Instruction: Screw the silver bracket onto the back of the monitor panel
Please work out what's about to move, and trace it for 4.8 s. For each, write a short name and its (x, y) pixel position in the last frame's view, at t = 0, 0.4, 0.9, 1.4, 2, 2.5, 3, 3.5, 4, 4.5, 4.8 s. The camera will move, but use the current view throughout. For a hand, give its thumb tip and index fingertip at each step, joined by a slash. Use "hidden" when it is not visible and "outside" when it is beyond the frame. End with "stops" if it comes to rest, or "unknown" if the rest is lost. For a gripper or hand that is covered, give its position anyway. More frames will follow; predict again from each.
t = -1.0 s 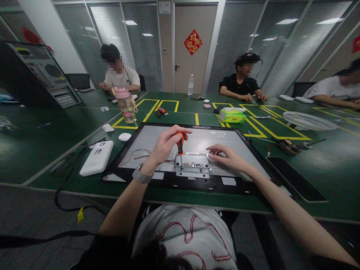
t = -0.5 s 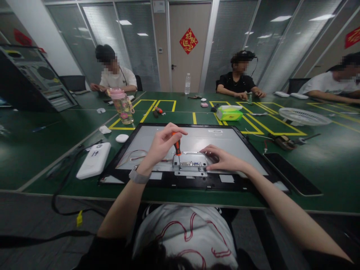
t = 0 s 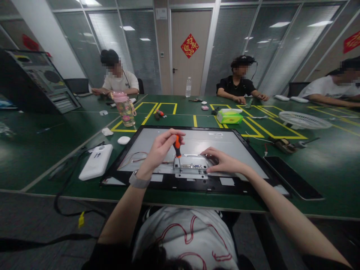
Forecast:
left hand: (177, 136)/(184, 136) (178, 137)/(185, 132) (174, 135)/(184, 133) (179, 137)/(182, 138) (175, 134)/(182, 130) (179, 136)/(184, 133) (178, 136)/(184, 131) (176, 135)/(183, 135) (179, 138)/(186, 134) (181, 142)/(186, 128) (186, 145)/(183, 126)

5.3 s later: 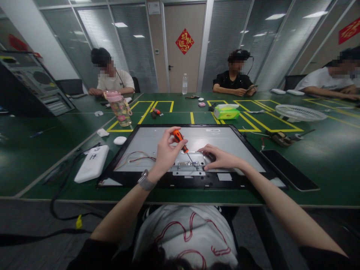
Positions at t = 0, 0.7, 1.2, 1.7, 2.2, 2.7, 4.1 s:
orange and black screwdriver: (184, 148) (193, 150) (200, 149) (195, 150) stops
left hand: (187, 140)/(180, 129) (196, 146)/(196, 134) (206, 137)/(216, 136) (200, 136)/(206, 134) (198, 133)/(206, 131) stops

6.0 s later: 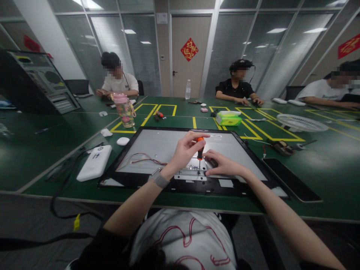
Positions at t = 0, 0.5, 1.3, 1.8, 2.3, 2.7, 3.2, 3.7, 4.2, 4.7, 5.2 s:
left hand: (204, 141)/(209, 136) (202, 138)/(209, 134) (204, 141)/(208, 135) (206, 143)/(209, 136) (201, 138)/(208, 134) (203, 140)/(208, 134) (202, 138)/(207, 134) (197, 138)/(206, 131) (199, 139)/(206, 131) (198, 138)/(206, 132) (204, 142)/(208, 136)

